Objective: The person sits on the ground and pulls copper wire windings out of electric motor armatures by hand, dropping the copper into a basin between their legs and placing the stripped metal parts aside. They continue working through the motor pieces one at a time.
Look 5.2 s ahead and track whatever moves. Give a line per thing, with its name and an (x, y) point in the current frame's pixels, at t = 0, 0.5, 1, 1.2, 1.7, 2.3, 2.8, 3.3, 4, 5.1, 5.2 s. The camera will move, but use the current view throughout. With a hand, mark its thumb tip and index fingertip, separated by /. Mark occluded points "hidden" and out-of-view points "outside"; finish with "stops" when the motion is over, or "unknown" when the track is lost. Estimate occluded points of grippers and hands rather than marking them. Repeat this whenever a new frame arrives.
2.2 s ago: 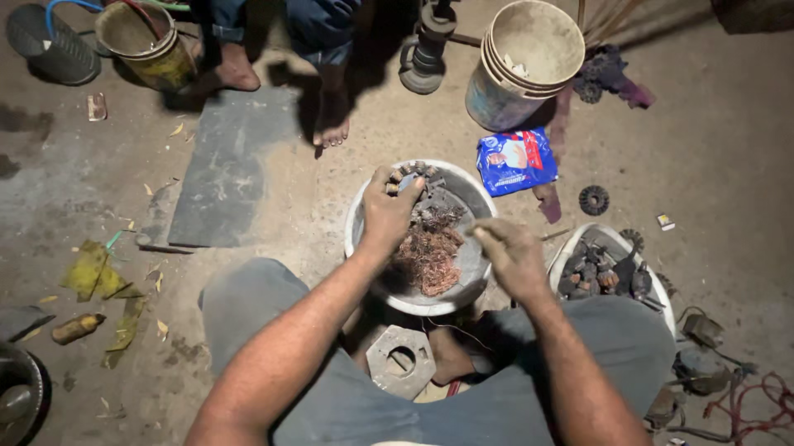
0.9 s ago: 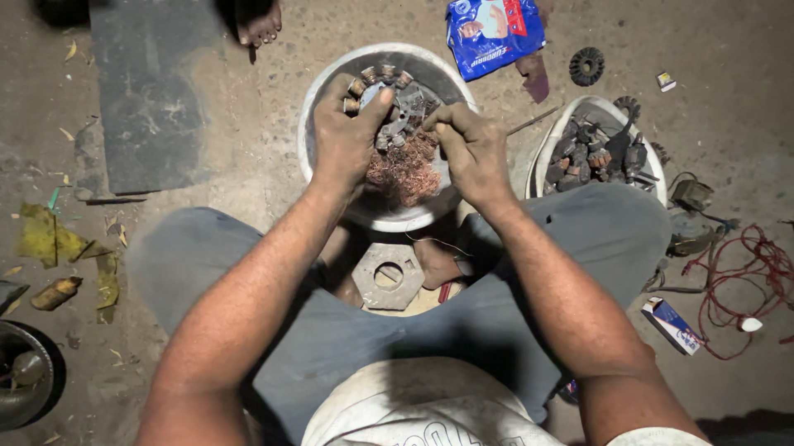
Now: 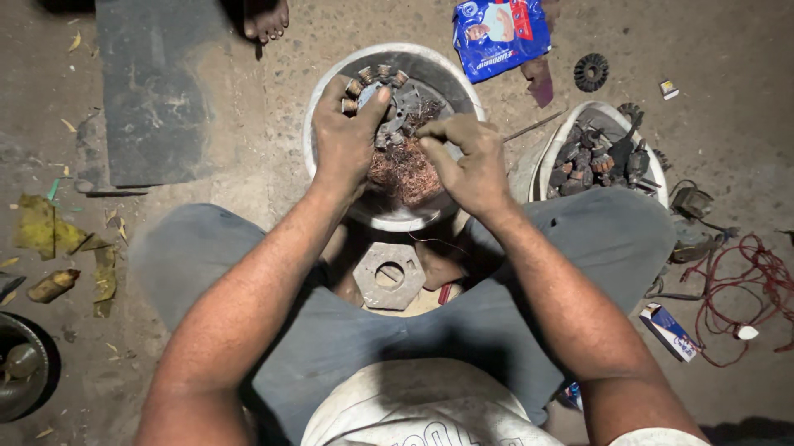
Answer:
round motor stator with copper coils: (385, 105) (384, 106) (383, 99) (388, 106) (384, 101) (386, 106) (390, 109) (379, 101) (377, 102) (364, 100) (363, 101)
thin copper wire strand: (418, 135) (412, 141) (425, 141) (417, 132) (438, 133) (406, 153) (413, 146) (428, 133) (425, 135) (403, 165) (433, 136)
left hand: (385, 93)/(378, 87) (385, 94)/(375, 93) (387, 87)/(380, 81) (389, 91)/(381, 84) (389, 90)/(374, 92) (390, 93)/(378, 90) (392, 94)/(384, 85) (383, 90)/(375, 85) (382, 87)/(366, 89) (372, 88)/(360, 83) (372, 84)/(356, 83)
right hand: (430, 137)/(426, 128) (416, 145)/(414, 148) (434, 140)/(431, 127) (426, 142)/(429, 126) (448, 134)/(439, 130) (413, 160)/(413, 153) (417, 158)/(423, 135) (434, 140)/(427, 133) (438, 139)/(430, 133) (415, 162)/(412, 162) (439, 140)/(431, 142)

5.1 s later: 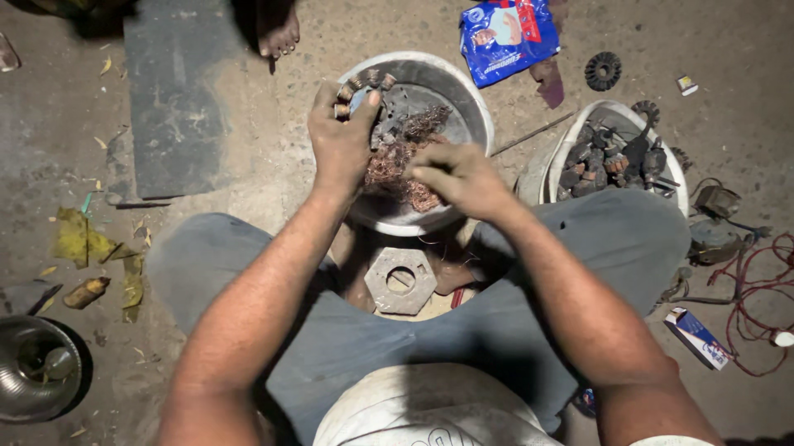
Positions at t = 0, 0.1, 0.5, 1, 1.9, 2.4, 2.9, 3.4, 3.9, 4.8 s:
round motor stator with copper coils: (368, 108) (367, 109) (381, 114) (381, 114) (371, 108) (370, 105) (386, 118) (392, 119) (367, 109) (363, 101)
thin copper wire strand: (408, 170) (437, 140) (412, 145) (419, 153) (424, 152) (399, 199) (414, 156) (434, 135) (426, 150) (439, 141)
left hand: (375, 96)/(363, 91) (375, 92)/(360, 92) (382, 101)/(372, 98) (386, 103)/(377, 99) (376, 96)/(366, 95) (379, 95)/(364, 99) (388, 107)/(379, 106) (403, 111)/(393, 97) (371, 92)/(366, 85) (367, 84)/(361, 85)
right hand: (419, 167)/(417, 167) (443, 144)/(436, 147) (417, 161)/(421, 133) (423, 156)/(421, 162) (423, 163)/(426, 172) (412, 194)/(410, 192) (417, 160)/(418, 158) (445, 138)/(438, 140) (432, 154)/(432, 154) (442, 149)/(440, 150)

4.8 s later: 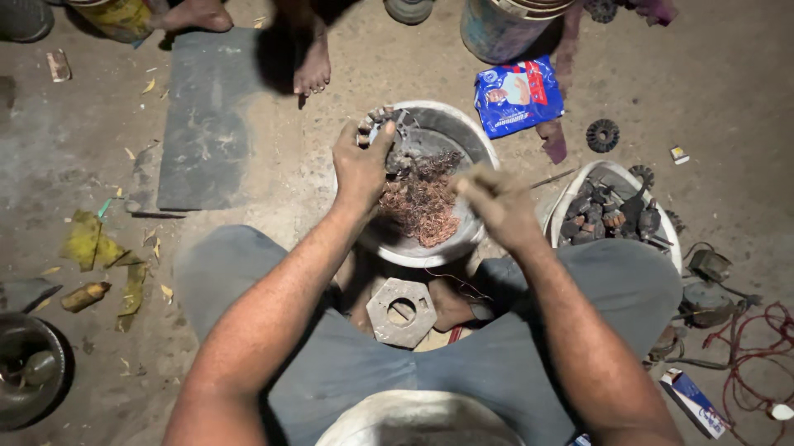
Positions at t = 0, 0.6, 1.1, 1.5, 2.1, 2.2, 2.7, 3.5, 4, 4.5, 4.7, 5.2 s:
round motor stator with copper coils: (386, 139) (399, 148) (386, 141) (400, 154) (389, 144) (387, 142) (397, 152) (400, 156) (390, 148) (400, 157) (400, 151) (387, 151)
thin copper wire strand: (452, 181) (452, 171) (430, 205) (423, 189) (431, 201) (450, 191) (450, 173) (428, 187) (454, 174) (437, 185) (437, 186) (444, 198)
left hand: (392, 125)/(385, 125) (408, 139)/(401, 131) (391, 128)/(383, 123) (404, 143)/(401, 132) (393, 131)/(388, 123) (394, 132)/(388, 124) (410, 141)/(399, 136) (408, 145)/(402, 136) (399, 138)/(392, 130) (408, 147)/(402, 142) (409, 142)/(402, 136) (397, 136)/(391, 127)
right hand: (454, 188)/(452, 189) (451, 178)/(446, 177) (447, 202)/(444, 199) (435, 191)/(435, 183) (445, 199)/(442, 196) (448, 199)/(448, 191) (455, 182)/(448, 182) (440, 186)/(439, 182) (458, 185)/(453, 186) (447, 186)/(443, 177) (450, 189)/(445, 188) (446, 208)/(442, 201)

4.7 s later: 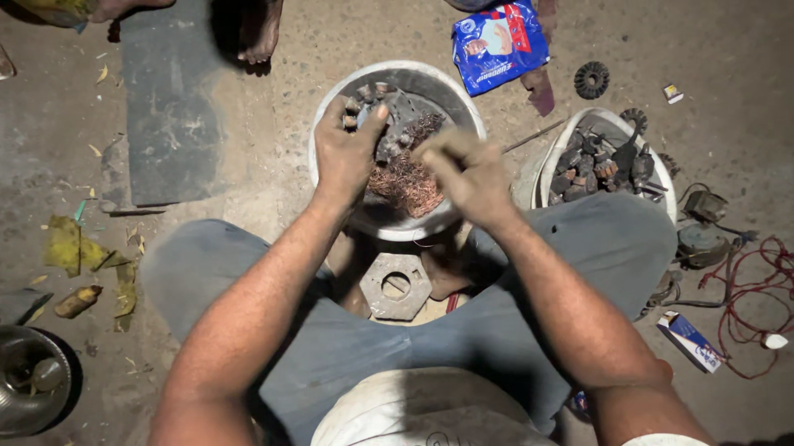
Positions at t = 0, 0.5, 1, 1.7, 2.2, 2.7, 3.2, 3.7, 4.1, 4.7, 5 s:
round motor stator with copper coils: (375, 120) (360, 121) (420, 101) (428, 62) (439, 63) (409, 59) (444, 77) (447, 77) (433, 69) (426, 113) (407, 111)
thin copper wire strand: (418, 154) (427, 166) (463, 117) (480, 88) (480, 90) (462, 140) (462, 117) (473, 107) (470, 107) (442, 149) (449, 141)
left hand: (382, 109)/(375, 103) (368, 104)/(362, 94) (424, 85)/(403, 77) (433, 48)/(408, 40) (440, 45)/(414, 42) (416, 43)/(397, 47) (451, 60)/(433, 47) (458, 64)/(441, 49) (438, 50)/(406, 41) (426, 104)/(415, 95) (410, 102)/(399, 102)
right hand: (432, 155)/(426, 155) (430, 176)/(426, 169) (460, 130)/(463, 138) (482, 93)/(486, 70) (494, 90)/(488, 96) (473, 126)/(474, 131) (470, 122)/(460, 109) (478, 108)/(474, 105) (481, 100)/(481, 102) (449, 148)/(447, 132) (459, 141)/(454, 142)

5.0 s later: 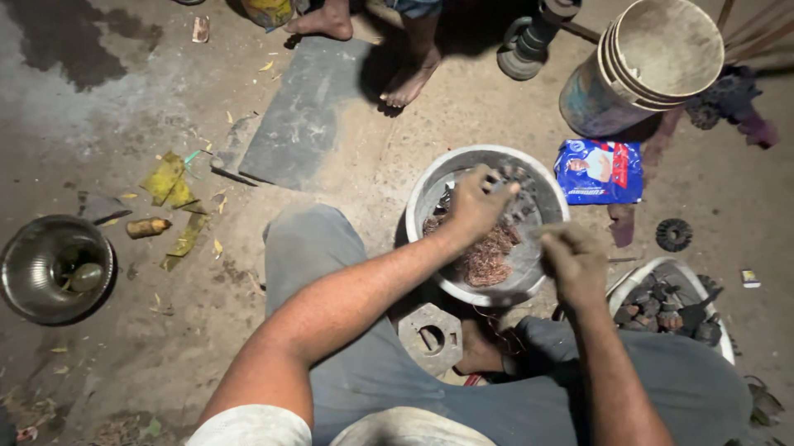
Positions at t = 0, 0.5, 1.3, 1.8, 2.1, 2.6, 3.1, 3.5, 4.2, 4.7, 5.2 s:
round motor stator with copper coils: (509, 193) (486, 186) (529, 168) (553, 177) (550, 172) (558, 156) (513, 185) (483, 180) (484, 192) (478, 182) (491, 197)
thin copper wire strand: (533, 233) (523, 239) (536, 234) (573, 210) (591, 210) (594, 208) (536, 239) (527, 249) (505, 238) (530, 235) (519, 233)
left hand: (516, 187)/(505, 183) (494, 178)/(489, 167) (540, 160)/(528, 152) (564, 174)/(544, 160) (565, 161)/(543, 146) (583, 146)/(559, 137) (529, 172)/(518, 167) (498, 169)/(486, 159) (497, 185)/(489, 178) (491, 179)/(485, 168) (504, 192)/(497, 179)
right hand: (543, 237)/(536, 236) (522, 249)/(523, 233) (554, 231)/(551, 228) (578, 220)/(576, 222) (590, 214)/(588, 220) (598, 213)/(597, 197) (552, 239)/(545, 237) (528, 257)/(525, 247) (517, 239)/(512, 236) (528, 239)/(532, 229) (527, 238)/(523, 238)

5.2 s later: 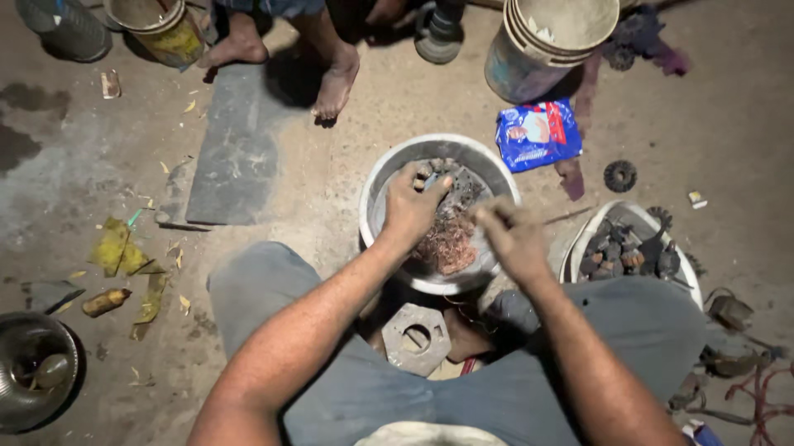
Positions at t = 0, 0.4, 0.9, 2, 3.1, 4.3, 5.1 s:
round motor stator with copper coils: (437, 186) (427, 182) (446, 194) (422, 185) (416, 181) (416, 183) (421, 187)
thin copper wire strand: (473, 213) (463, 243) (481, 208) (461, 220) (447, 242) (475, 208) (441, 237)
left hand: (447, 178)/(438, 167) (439, 175)/(431, 172) (454, 182)/(443, 170) (434, 182)/(420, 179) (427, 177)/(420, 165) (426, 179)/(419, 167) (434, 183)/(426, 171)
right hand: (481, 216)/(478, 216) (473, 235)/(472, 231) (481, 216)/(474, 212) (464, 227)/(466, 207) (463, 228)/(460, 235) (477, 215)/(471, 224) (458, 228)/(455, 236)

